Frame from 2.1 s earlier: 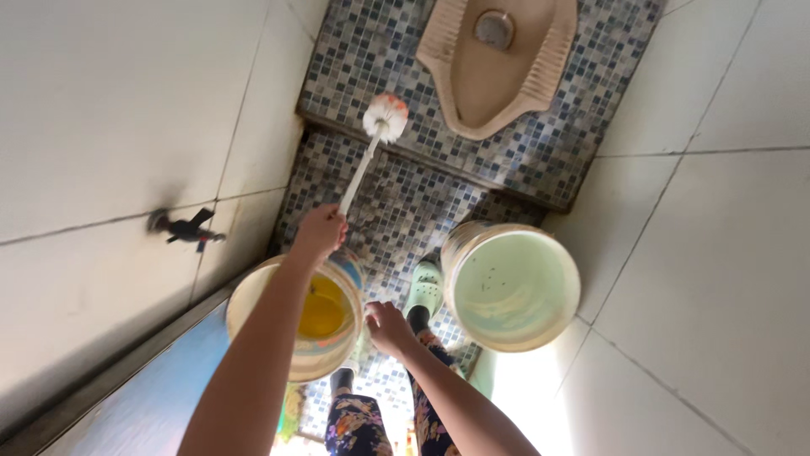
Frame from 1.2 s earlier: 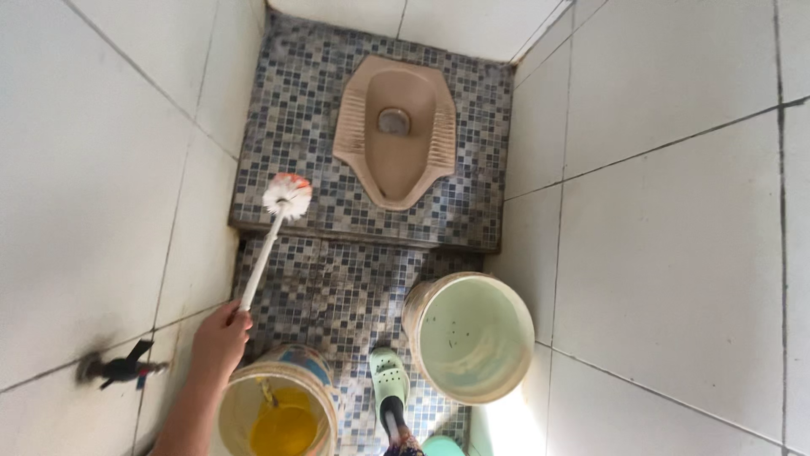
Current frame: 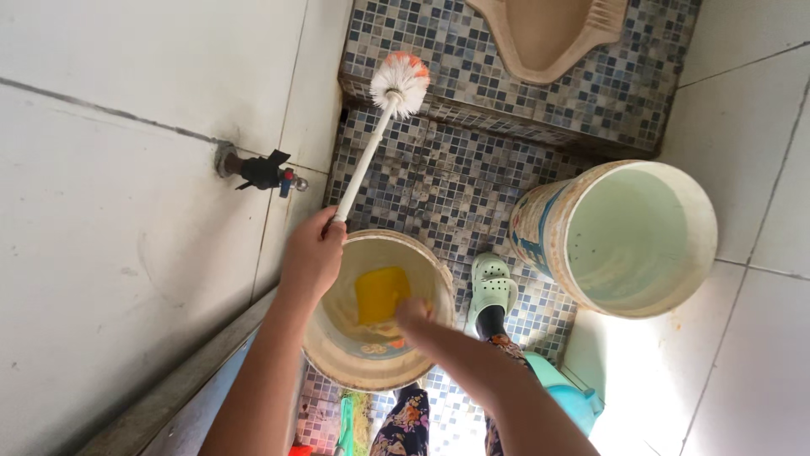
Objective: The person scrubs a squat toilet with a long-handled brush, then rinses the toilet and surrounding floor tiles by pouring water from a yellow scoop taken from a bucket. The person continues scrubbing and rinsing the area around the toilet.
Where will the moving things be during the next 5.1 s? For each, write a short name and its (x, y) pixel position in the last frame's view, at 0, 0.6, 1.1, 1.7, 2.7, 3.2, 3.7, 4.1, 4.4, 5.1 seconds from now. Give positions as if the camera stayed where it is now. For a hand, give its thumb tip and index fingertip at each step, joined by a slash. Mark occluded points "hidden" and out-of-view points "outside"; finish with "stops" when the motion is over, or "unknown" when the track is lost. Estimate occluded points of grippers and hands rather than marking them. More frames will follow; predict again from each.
white toilet brush: (375, 139) (402, 134) (444, 102) (463, 64) (577, 53) (565, 55) (551, 49) (563, 39) (589, 9) (458, 55)
yellow water scoop: (382, 296) (389, 306) (397, 276) (695, 248) (763, 178) (733, 28) outside outside outside (639, 255)
left hand: (342, 221)/(344, 211) (361, 230)/(367, 220) (390, 205)/(393, 194) (396, 188)/(399, 185) (543, 109)/(539, 95) (548, 94)/(539, 91) (544, 81)/(544, 81) (557, 64)/(558, 63) (569, 36)/(565, 43) (431, 89)/(438, 94)
right hand: (404, 321)/(405, 310) (387, 360)/(395, 337) (417, 372)/(419, 320) (600, 329)/(635, 305) (703, 285)/(694, 272) (680, 121)/(679, 127) (660, 70)/(668, 70) (703, 61)/(735, 30) (760, 123)/(791, 88) (574, 299)/(586, 291)

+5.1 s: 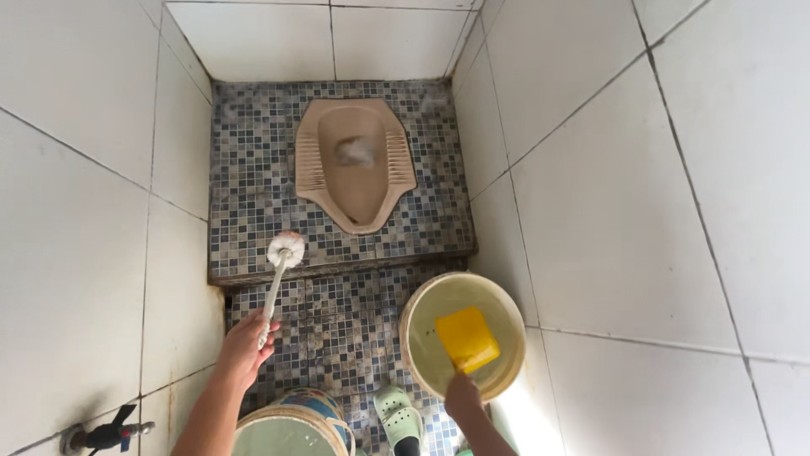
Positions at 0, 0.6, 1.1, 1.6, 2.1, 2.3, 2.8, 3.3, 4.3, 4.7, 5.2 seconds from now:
white toilet brush: (276, 282) (323, 263) (374, 237) (371, 195) (315, 190) (286, 200) (218, 249) (248, 311) (384, 291) (390, 289) (302, 287)
yellow water scoop: (466, 339) (469, 313) (490, 240) (482, 127) outside outside (179, 49) (429, 217) (450, 303) (460, 302) (365, 258)
left hand: (264, 314)/(273, 309) (308, 303)/(314, 293) (364, 271)/(370, 262) (367, 229)/(369, 221) (315, 226)/(318, 218) (288, 236)/(291, 228) (223, 288)/(229, 276) (247, 349)/(252, 335) (387, 328)/(383, 317) (391, 325)/(387, 316) (313, 313)/(311, 308)
right hand: (450, 387)/(458, 374) (479, 366)/(472, 367) (509, 261)/(501, 262) (501, 109)/(498, 108) (400, 10)/(405, 13) outside/(335, 0) (180, 48)/(187, 47) (440, 295)/(450, 278) (445, 330)/(451, 338) (457, 360)/(458, 372) (393, 310)/(397, 310)

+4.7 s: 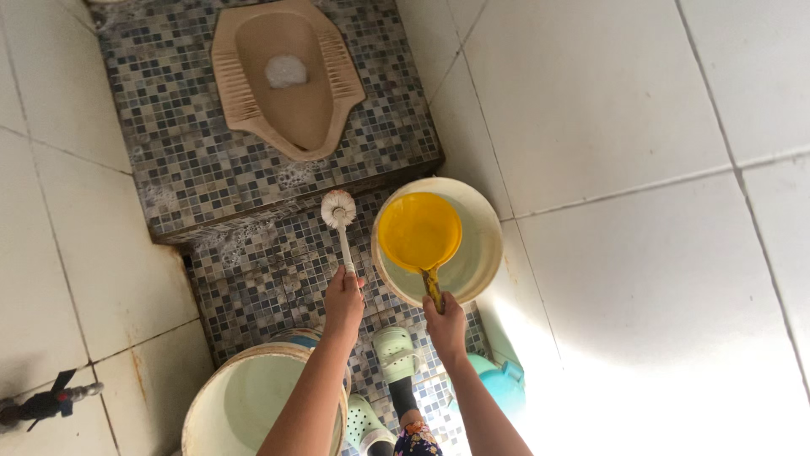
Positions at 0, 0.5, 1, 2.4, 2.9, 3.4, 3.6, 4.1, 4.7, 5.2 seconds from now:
white toilet brush: (343, 237) (245, 253) (169, 269) (164, 230) (192, 235) (288, 240) (318, 233) (334, 233) (330, 184) (312, 135)
yellow water scoop: (420, 236) (307, 208) (225, 210) outside (374, 67) (435, 249) (434, 245) (417, 253) (456, 182) (414, 57)
left hand: (350, 274)/(347, 265) (263, 278)/(262, 273) (191, 291)/(203, 287) (184, 260)/(189, 253) (208, 271)/(214, 260) (296, 275)/(301, 266) (323, 269)/(325, 260) (339, 268)/(343, 261) (338, 218)/(346, 214) (322, 176)/(323, 170)
right hand: (425, 296)/(429, 307) (349, 258)/(353, 257) (248, 243)/(261, 248) (166, 49)/outside (371, 183)/(380, 148) (428, 307)/(434, 291) (417, 293)/(428, 282) (433, 289)/(431, 301) (488, 223)/(481, 230) (440, 71)/(441, 78)

